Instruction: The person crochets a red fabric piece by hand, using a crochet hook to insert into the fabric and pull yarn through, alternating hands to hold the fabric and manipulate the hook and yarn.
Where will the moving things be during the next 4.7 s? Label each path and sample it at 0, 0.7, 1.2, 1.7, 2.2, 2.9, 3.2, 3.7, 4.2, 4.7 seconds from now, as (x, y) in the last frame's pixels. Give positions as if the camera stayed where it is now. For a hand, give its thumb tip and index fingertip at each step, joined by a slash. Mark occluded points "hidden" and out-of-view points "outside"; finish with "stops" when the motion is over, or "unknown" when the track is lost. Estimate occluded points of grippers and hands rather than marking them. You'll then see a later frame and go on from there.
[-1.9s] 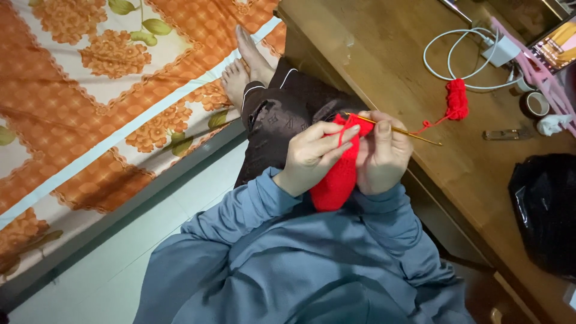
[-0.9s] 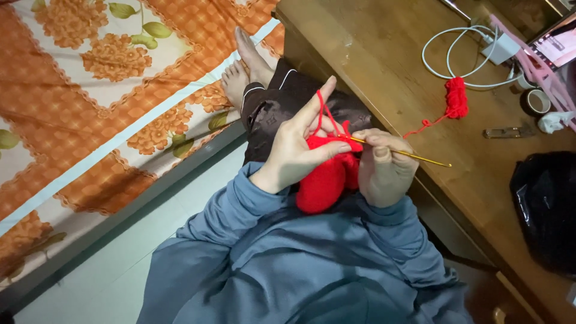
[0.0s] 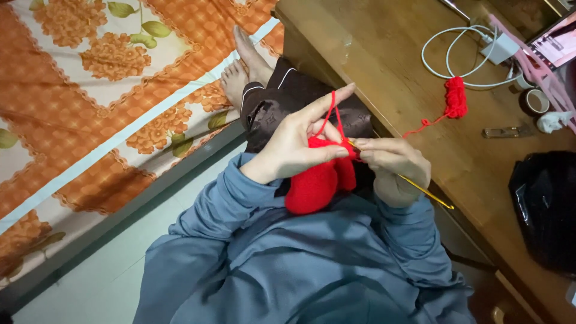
red crocheted fabric piece: (318, 178) (317, 178) (318, 175) (321, 181) (316, 182) (317, 180) (318, 180) (319, 180) (322, 179) (309, 186)
gold crochet hook: (400, 176) (410, 174) (408, 159) (388, 152) (392, 150) (407, 158) (412, 144) (403, 163) (398, 155) (388, 189)
left hand: (349, 155)/(347, 86) (338, 159)/(353, 101) (337, 152)/(352, 100) (352, 154)/(345, 93) (353, 154)/(344, 89) (342, 154)/(341, 96) (338, 156)/(350, 104) (349, 152)/(344, 88) (354, 154)/(353, 93) (342, 179)/(373, 138)
right hand: (358, 156)/(357, 155) (365, 149)/(364, 152) (385, 147)/(373, 149) (368, 150)/(364, 144) (370, 149)/(366, 145) (378, 153)/(371, 151) (392, 146)/(380, 144) (366, 152)/(366, 153) (371, 147)/(371, 146) (356, 176)/(352, 174)

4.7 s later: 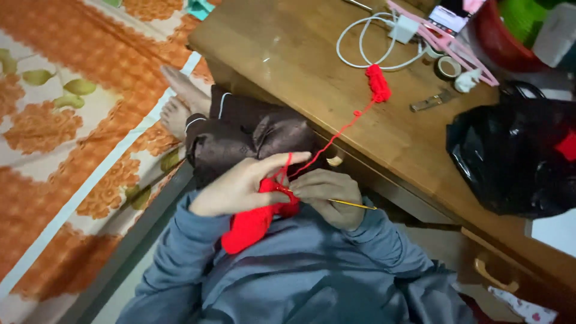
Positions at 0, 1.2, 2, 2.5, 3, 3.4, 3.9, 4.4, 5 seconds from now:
red crocheted fabric piece: (255, 218) (251, 221) (238, 228) (240, 227) (240, 230) (225, 254) (232, 230) (225, 223) (213, 258)
gold crochet hook: (330, 200) (339, 183) (325, 170) (314, 151) (310, 167) (324, 184) (278, 189) (246, 207) (258, 208)
small red yarn bundle: (378, 84) (378, 84) (378, 84) (378, 84) (378, 84) (378, 84) (378, 84) (395, 72) hidden
left hand: (286, 201)/(304, 155) (285, 189)/(269, 130) (264, 186)/(242, 129) (260, 191)/(249, 140) (265, 193)/(253, 141) (263, 205)/(289, 165) (238, 201)/(241, 162) (203, 217)/(191, 173) (213, 230)/(201, 192)
right hand: (298, 195)/(294, 194) (302, 180)/(299, 179) (287, 173)/(290, 172) (296, 158)/(290, 163) (290, 173)/(286, 174) (292, 192)/(286, 194) (302, 171)/(295, 150) (402, 76)/(404, 67) (217, 23)/outside

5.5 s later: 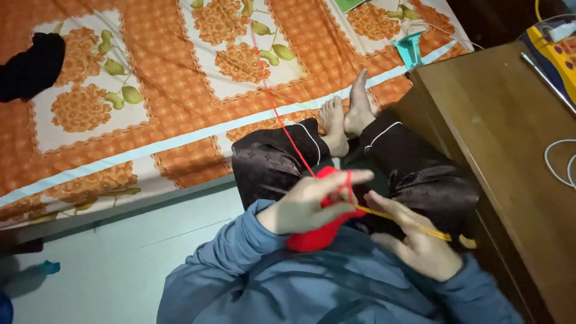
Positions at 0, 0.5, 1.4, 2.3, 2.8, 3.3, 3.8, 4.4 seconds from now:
red crocheted fabric piece: (320, 225) (354, 236) (369, 257) (360, 229) stops
gold crochet hook: (400, 221) (419, 265) (467, 289) (452, 212) (461, 211) (470, 221) (454, 204) (462, 210)
left hand: (350, 211)/(367, 178) (380, 238)/(406, 205) (418, 259)/(460, 244) (400, 213)/(444, 173) (393, 208)/(427, 156) (394, 215)/(433, 164) (395, 212)/(431, 162) (394, 209)/(430, 156)
right hand: (374, 243)/(373, 195) (380, 252)/(379, 229) (428, 263)/(430, 259) (426, 208)/(428, 203) (438, 209)/(441, 206) (438, 216)/(439, 213) (439, 207)/(436, 202) (438, 210)/(443, 206)

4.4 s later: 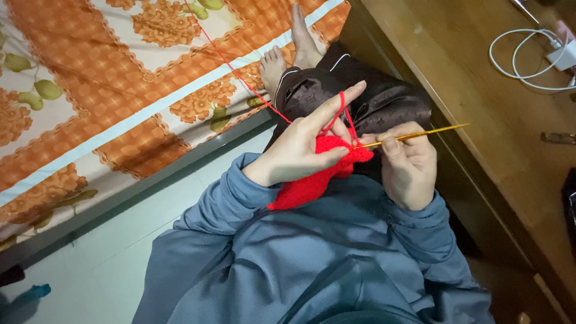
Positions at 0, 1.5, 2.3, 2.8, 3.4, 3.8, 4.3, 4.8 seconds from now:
red crocheted fabric piece: (313, 180) (319, 179) (328, 176) (320, 179) (321, 182) (326, 184) (304, 184) (311, 185)
gold crochet hook: (410, 136) (412, 157) (394, 142) (416, 158) (414, 136) (408, 143) (399, 149) (410, 139)
left hand: (340, 153)/(360, 87) (345, 146)/(348, 94) (350, 145)/(344, 100) (354, 150)/(360, 97) (358, 158)/(374, 116) (364, 155)/(373, 118) (345, 177)/(394, 126) (348, 164)/(374, 116)
right hand: (388, 143)/(392, 137) (388, 151)/(377, 151) (389, 143)/(382, 133) (380, 151)/(376, 147) (399, 137)/(388, 141) (381, 144)/(372, 140) (386, 152)/(377, 150) (395, 141)/(381, 143)

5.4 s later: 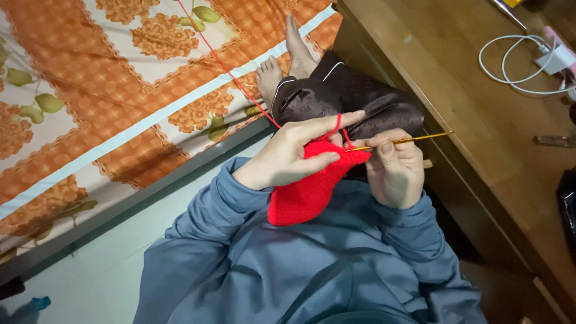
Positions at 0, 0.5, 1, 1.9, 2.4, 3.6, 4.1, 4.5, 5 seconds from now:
red crocheted fabric piece: (308, 187) (312, 188) (317, 182) (309, 180) (317, 182) (331, 182) (325, 183) (318, 179) (311, 182)
gold crochet hook: (400, 141) (414, 161) (370, 186) (392, 176) (401, 148) (395, 140) (393, 152) (405, 157) (411, 145)
left hand: (339, 159)/(357, 116) (341, 156)/(357, 118) (339, 144)/(335, 95) (332, 141)/(344, 104) (341, 151)/(353, 114) (350, 151)/(361, 129) (346, 152)/(341, 105) (346, 146)/(348, 90) (331, 161)/(351, 119)
right hand: (388, 143)/(375, 145) (372, 153)/(366, 153) (349, 157)/(339, 148) (360, 161)/(355, 159) (379, 143)/(367, 140) (381, 136)/(374, 127) (383, 151)/(376, 140) (371, 150)/(367, 146) (389, 149)/(370, 150)

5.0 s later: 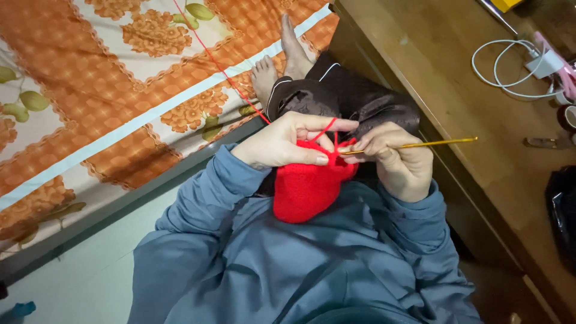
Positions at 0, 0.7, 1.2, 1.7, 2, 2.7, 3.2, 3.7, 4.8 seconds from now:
red crocheted fabric piece: (309, 183) (302, 184) (309, 183) (302, 181) (307, 181) (311, 173) (319, 176) (315, 177) (314, 147)
gold crochet hook: (408, 146) (389, 158) (391, 154) (387, 148) (382, 149) (388, 134) (385, 136) (381, 145) (305, 87)
left hand: (328, 162)/(349, 119) (337, 172)/(368, 135) (352, 166)/(366, 122) (336, 163)/(356, 110) (348, 161)/(361, 108) (331, 138)/(342, 97) (328, 134)/(339, 96) (327, 137)/(340, 101) (267, 101)/(267, 68)
right hand: (386, 149)/(368, 151) (380, 156)/(368, 152) (366, 150)/(357, 145) (366, 146)/(354, 144) (358, 146)/(349, 142) (346, 160)/(348, 145) (349, 155)/(353, 148) (348, 150)/(348, 147) (361, 138)/(351, 125)

